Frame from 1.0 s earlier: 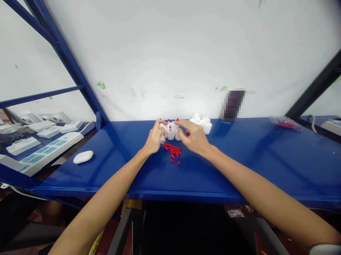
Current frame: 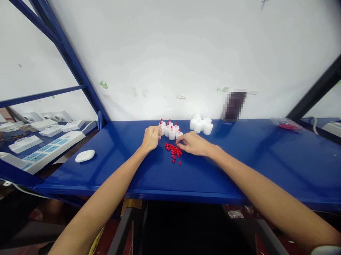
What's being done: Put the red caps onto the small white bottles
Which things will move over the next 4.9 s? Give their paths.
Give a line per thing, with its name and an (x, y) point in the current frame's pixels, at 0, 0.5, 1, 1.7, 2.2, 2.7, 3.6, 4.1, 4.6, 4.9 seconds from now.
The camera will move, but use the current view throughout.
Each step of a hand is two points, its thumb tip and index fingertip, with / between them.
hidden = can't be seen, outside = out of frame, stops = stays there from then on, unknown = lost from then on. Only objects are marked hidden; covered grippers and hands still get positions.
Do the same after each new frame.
small white bottle: hidden hidden hidden (166, 137) (166, 135) (164, 135) (179, 132) stops
small white bottle: (208, 129) (208, 129) (208, 129) (208, 129) (208, 129) (208, 129) (206, 130) (205, 130) (189, 133) (170, 136)
red cap: hidden hidden (175, 141) (169, 130) hidden hidden (179, 126) stops
left hand: (160, 129)/(159, 137) (162, 130)/(161, 140) (163, 131)/(161, 139) (167, 130)/(170, 136) (169, 132)/(168, 133) (166, 129)/(165, 125) (164, 128)/(165, 131) (164, 128)/(166, 133) (166, 128)/(171, 129) (169, 128)/(174, 128)
right hand: (179, 145)/(177, 147) (173, 145)/(173, 148) (175, 142)/(174, 145) (170, 133)/(168, 136) (172, 134)/(169, 136) (170, 142)/(161, 136) (195, 121)/(195, 122) (202, 133)/(206, 132) (185, 139)/(192, 140) (167, 143)/(170, 142)

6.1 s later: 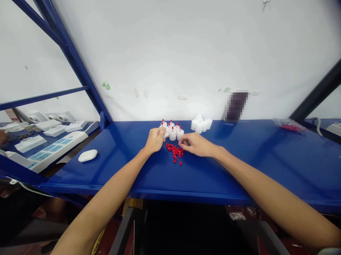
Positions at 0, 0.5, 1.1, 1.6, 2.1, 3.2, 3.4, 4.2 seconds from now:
red cap: hidden (183, 148) (175, 131) (177, 130) (169, 128) hidden hidden hidden
left hand: (165, 128)/(166, 139) (165, 128)/(167, 140) (172, 130)/(175, 138) (174, 131)/(167, 141) (168, 129)/(163, 140) (167, 130)/(164, 141) (168, 134)/(168, 141) (164, 133)/(164, 141)
right hand: (183, 146)/(181, 148) (185, 150)/(184, 152) (178, 134)/(175, 132) (178, 136)/(177, 133) (183, 141)/(177, 136) (180, 138)/(174, 135) (178, 142)/(172, 137) (183, 150)/(178, 150)

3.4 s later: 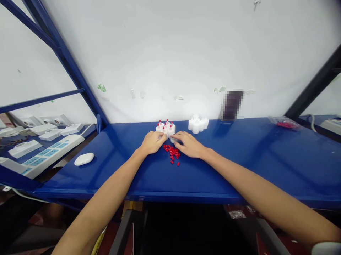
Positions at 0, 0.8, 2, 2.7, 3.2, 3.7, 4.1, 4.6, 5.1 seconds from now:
left hand: (166, 135)/(165, 142) (161, 134)/(162, 142) (166, 133)/(167, 143) (162, 131)/(163, 141) (162, 134)/(168, 136) (170, 138)/(171, 142) (168, 134)/(166, 140) (163, 127)/(165, 129) (165, 131)/(166, 136)
right hand: (176, 143)/(169, 138) (180, 151)/(175, 151) (177, 140)/(172, 141) (179, 145)/(177, 146) (181, 141)/(177, 136) (172, 141)/(171, 139) (170, 145)/(167, 141) (173, 139)/(169, 131) (173, 141)/(169, 134)

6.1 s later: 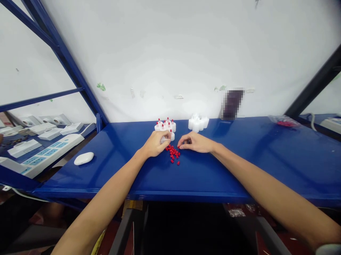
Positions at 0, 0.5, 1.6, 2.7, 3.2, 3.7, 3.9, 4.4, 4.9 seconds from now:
small white bottle: hidden hidden hidden (197, 123) (188, 131) (170, 134) (169, 134) (158, 131) (164, 133)
red cap: (178, 147) (170, 138) hidden (171, 128) stops
left hand: (170, 140)/(170, 142) (173, 141)/(171, 141) (166, 130)/(166, 124) (165, 129)/(167, 133) (165, 129)/(167, 135) unknown
right hand: (179, 148)/(177, 148) (173, 141)/(168, 141) (170, 147)/(160, 142) (195, 125)/(197, 118) (185, 133)/(185, 126) (167, 141)/(165, 129) (168, 140)/(166, 128) (175, 147)/(171, 148) (180, 144)/(178, 146)

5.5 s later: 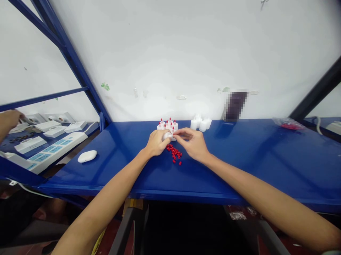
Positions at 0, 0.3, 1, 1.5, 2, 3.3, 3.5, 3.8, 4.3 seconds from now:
small white bottle: (167, 136) (166, 136) (182, 139) (180, 139) (180, 139) (180, 139) (180, 139) (180, 139) hidden
small white bottle: hidden hidden hidden hidden hidden (166, 139) (180, 131) (181, 136) hidden
red cap: (173, 134) (177, 134) (182, 134) (180, 135) hidden hidden hidden hidden hidden
red cap: hidden hidden hidden hidden (177, 138) (169, 134) (180, 125) (180, 132) (180, 133)
right hand: (174, 136)/(174, 135) (174, 139)/(173, 133) (186, 141)/(180, 140) (181, 150)/(176, 152) (179, 141)/(175, 141) (174, 145)/(164, 138) (184, 136)/(175, 130) (184, 139)/(178, 138) (170, 146)/(173, 147)

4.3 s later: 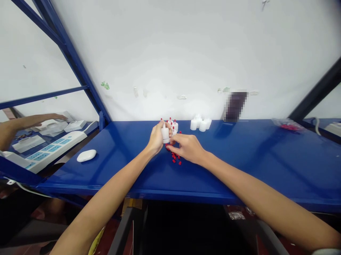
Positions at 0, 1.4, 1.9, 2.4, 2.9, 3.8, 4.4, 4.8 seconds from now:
red cap: hidden (174, 136) (176, 137) (173, 134) (170, 131) (171, 127) stops
left hand: (164, 120)/(169, 128) (170, 136)/(170, 143) (177, 139)/(171, 144) (173, 136)/(167, 143) (169, 129)/(173, 128) (165, 128)/(165, 134) (166, 129)/(167, 137) (166, 129)/(168, 138)
right hand: (170, 145)/(173, 146) (176, 137)/(174, 138) (178, 141)/(174, 135) (176, 143)/(171, 138) (175, 142)/(166, 133) (181, 142)/(174, 129) (177, 148)/(175, 150) (176, 147)/(175, 149)

